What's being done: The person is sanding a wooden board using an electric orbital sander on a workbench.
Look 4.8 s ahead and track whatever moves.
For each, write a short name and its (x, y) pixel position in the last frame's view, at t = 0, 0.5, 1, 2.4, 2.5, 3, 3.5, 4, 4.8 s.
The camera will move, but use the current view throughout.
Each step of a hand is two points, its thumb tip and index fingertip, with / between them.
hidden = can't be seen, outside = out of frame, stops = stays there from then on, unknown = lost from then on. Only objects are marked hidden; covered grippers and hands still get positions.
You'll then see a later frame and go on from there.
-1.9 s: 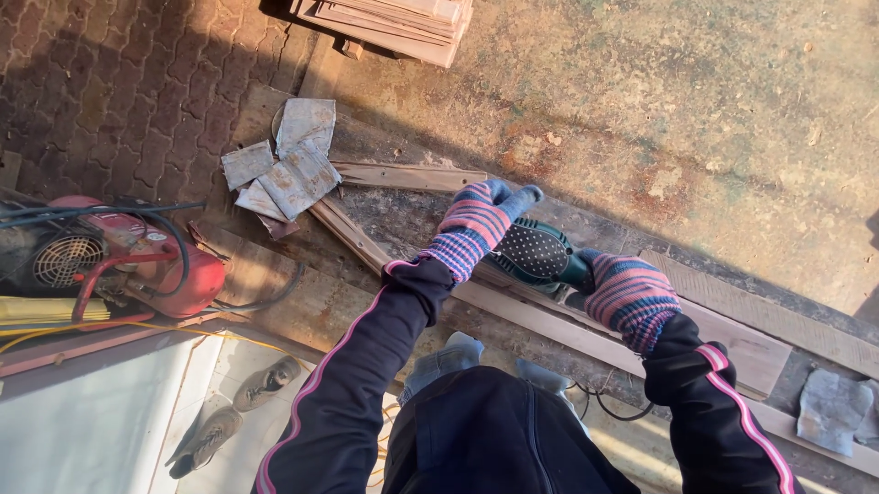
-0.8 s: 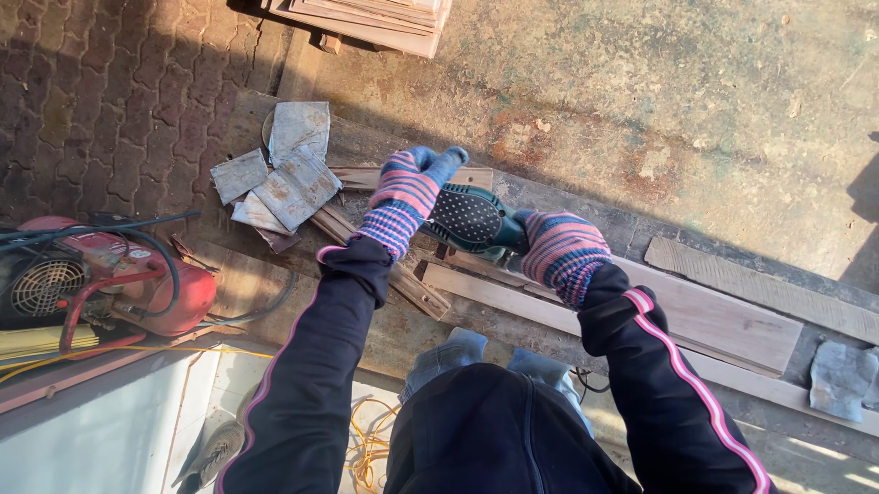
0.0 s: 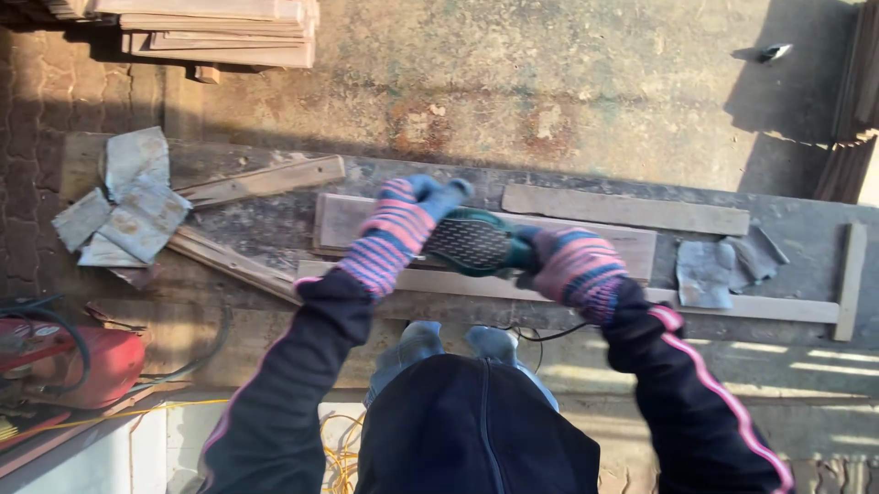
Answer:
dark green electric sander: (475, 243) (661, 259) (666, 261) (533, 249) (525, 251) (473, 251) (421, 245) (370, 235) (419, 242)
left hand: (461, 191)/(445, 205) (659, 224)/(627, 229) (671, 216)/(631, 236) (518, 199)/(501, 217) (507, 200)/(491, 217) (450, 200)/(436, 222) (395, 190)/(389, 207) (338, 177)/(334, 195) (383, 188)/(381, 193)
right hand: (519, 283)/(529, 254) (661, 295)/(654, 265) (636, 261)/(626, 233) (566, 294)/(560, 251) (562, 292)/(553, 253) (515, 289)/(512, 257) (469, 279)/(463, 250) (425, 263)/(423, 242) (497, 284)/(493, 265)

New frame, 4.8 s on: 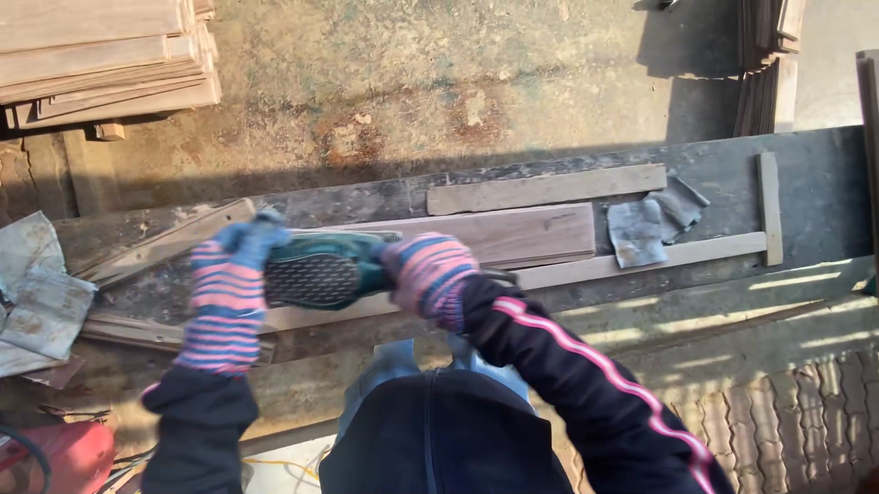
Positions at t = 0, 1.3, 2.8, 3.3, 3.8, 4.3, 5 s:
dark green electric sander: (321, 272) (576, 233) (428, 256) (361, 257) (307, 253) (248, 259) (331, 270)
left hand: (276, 226)/(278, 230) (562, 200)/(532, 220) (391, 211)/(387, 231) (313, 212)/(311, 235) (256, 204)/(257, 231) (195, 207)/(203, 229) (276, 229)/(276, 235)
right hand: (403, 296)/(398, 277) (541, 220)/(525, 198) (467, 274)/(456, 239) (414, 264)/(405, 241) (367, 265)/(360, 249) (309, 269)/(304, 256) (417, 289)/(404, 269)

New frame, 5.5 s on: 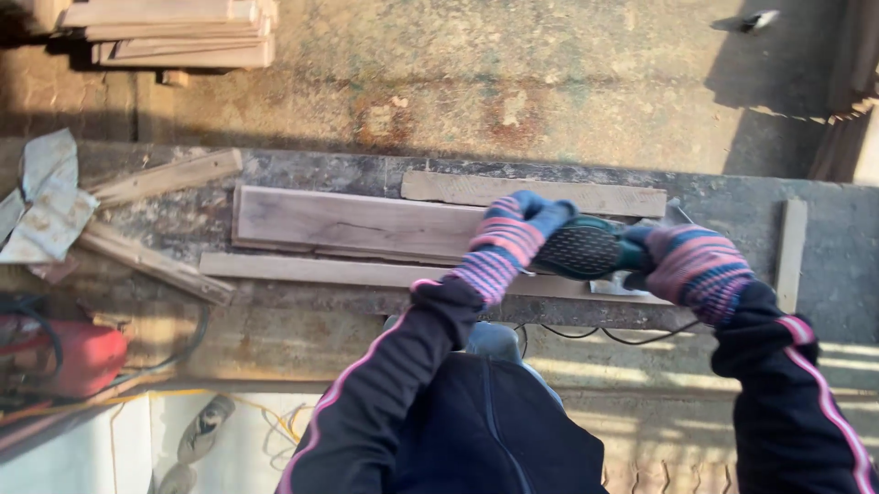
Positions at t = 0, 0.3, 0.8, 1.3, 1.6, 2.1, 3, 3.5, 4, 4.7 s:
dark green electric sander: (586, 248) (665, 287) (623, 274) (601, 269) (569, 265) (493, 260) (385, 244) (321, 224) (300, 219) (308, 233)
left hand: (569, 209)/(551, 219) (652, 241)/(620, 249) (611, 232)/(579, 246) (580, 227)/(554, 245) (547, 219)/(525, 241) (465, 209)/(455, 227) (353, 189)/(350, 214) (289, 165)/(293, 192) (276, 159)/(285, 180) (281, 172)/(293, 197)
right hand: (605, 283)/(595, 253) (564, 267)/(549, 238) (571, 236)/(558, 211) (562, 232)/(552, 204) (545, 244)/(537, 211) (513, 295)/(514, 251) (420, 287)/(428, 256) (365, 264)/(371, 243) (335, 252)/(337, 233) (334, 271)/(349, 245)

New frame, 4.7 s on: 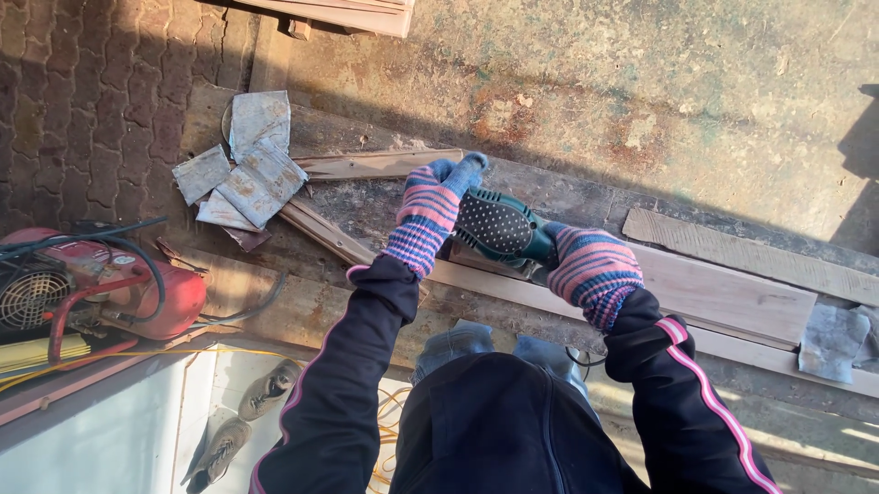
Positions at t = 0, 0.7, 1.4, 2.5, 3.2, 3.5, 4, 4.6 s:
dark green electric sander: (499, 228) (500, 218) (580, 246) (532, 214) (416, 184) (595, 225) (745, 280) (681, 262)
left hand: (479, 161)/(471, 187) (479, 150)/(472, 173) (581, 191)/(553, 197) (523, 163)/(494, 188) (389, 120)/(371, 143) (591, 168)/(558, 176) (776, 257)/(742, 261) (713, 227)/(667, 234)
right hand: (535, 272)/(546, 246) (553, 257)/(552, 239) (600, 290)/(601, 257) (566, 253)/(565, 225) (466, 218)/(457, 192) (620, 273)/(626, 229) (772, 301)/(764, 274) (756, 316)/(747, 290)

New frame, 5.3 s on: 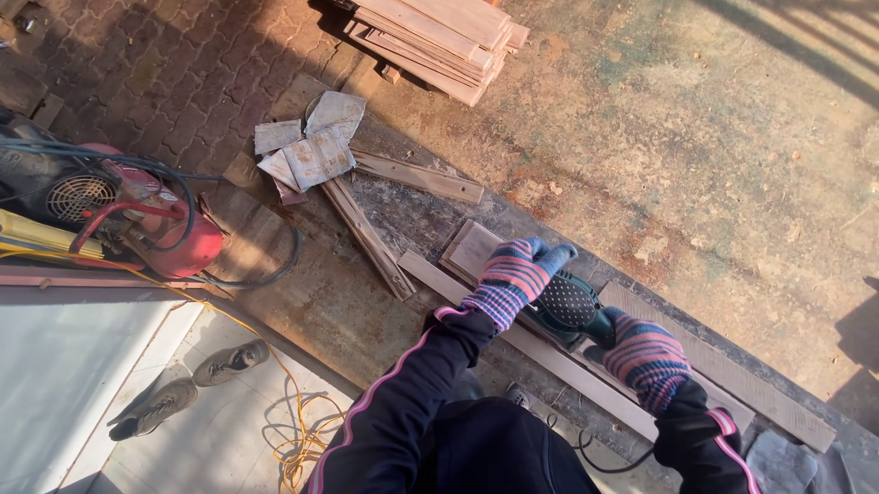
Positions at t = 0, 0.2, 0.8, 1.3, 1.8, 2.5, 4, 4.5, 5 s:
dark green electric sander: (567, 303) (544, 283) (484, 244) (421, 212) (566, 284) (743, 411) (695, 380) (666, 355) (633, 337)
left hand: (571, 251)/(545, 262) (543, 230)/(520, 239) (482, 188)/(464, 206) (413, 155)/(404, 171) (559, 222)/(552, 233) (787, 374)/(735, 372) (727, 339)/(675, 343) (677, 308)/(635, 316) (638, 283)/(601, 287)
right hand: (598, 351)/(599, 322) (574, 330)/(578, 309) (524, 285)/(527, 275) (461, 254)/(462, 233) (624, 338)/(620, 317) (765, 439)/(755, 408) (711, 407)/(707, 376) (689, 397)/(688, 364) (652, 384)/(657, 352)

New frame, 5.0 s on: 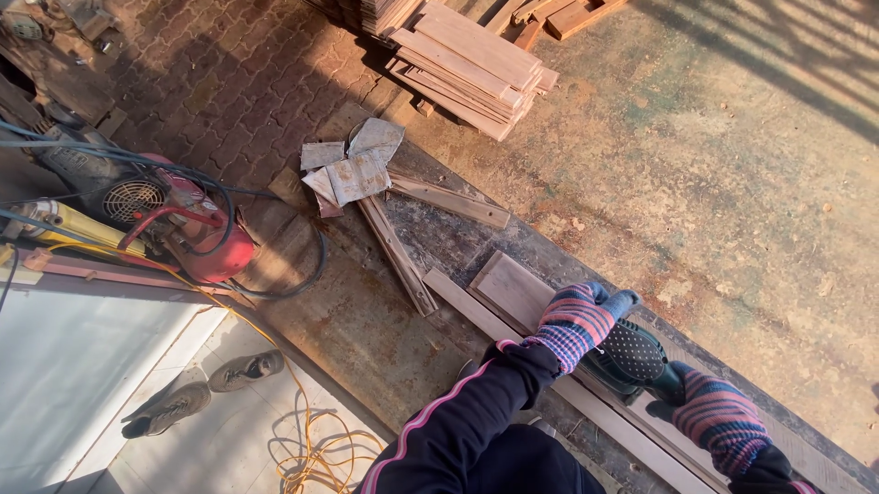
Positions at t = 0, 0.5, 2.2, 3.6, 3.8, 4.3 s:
dark green electric sander: (633, 355) (577, 311) (783, 477) (765, 475) (762, 472) (745, 457)
left hand: (634, 296)/(601, 303) (572, 255)/(547, 272) (787, 432)/(750, 428) (780, 429)/(728, 429) (779, 425)/(725, 423) (760, 410)/(707, 410)
right hand: (653, 406)/(660, 376) (608, 361)/(617, 344) unknown

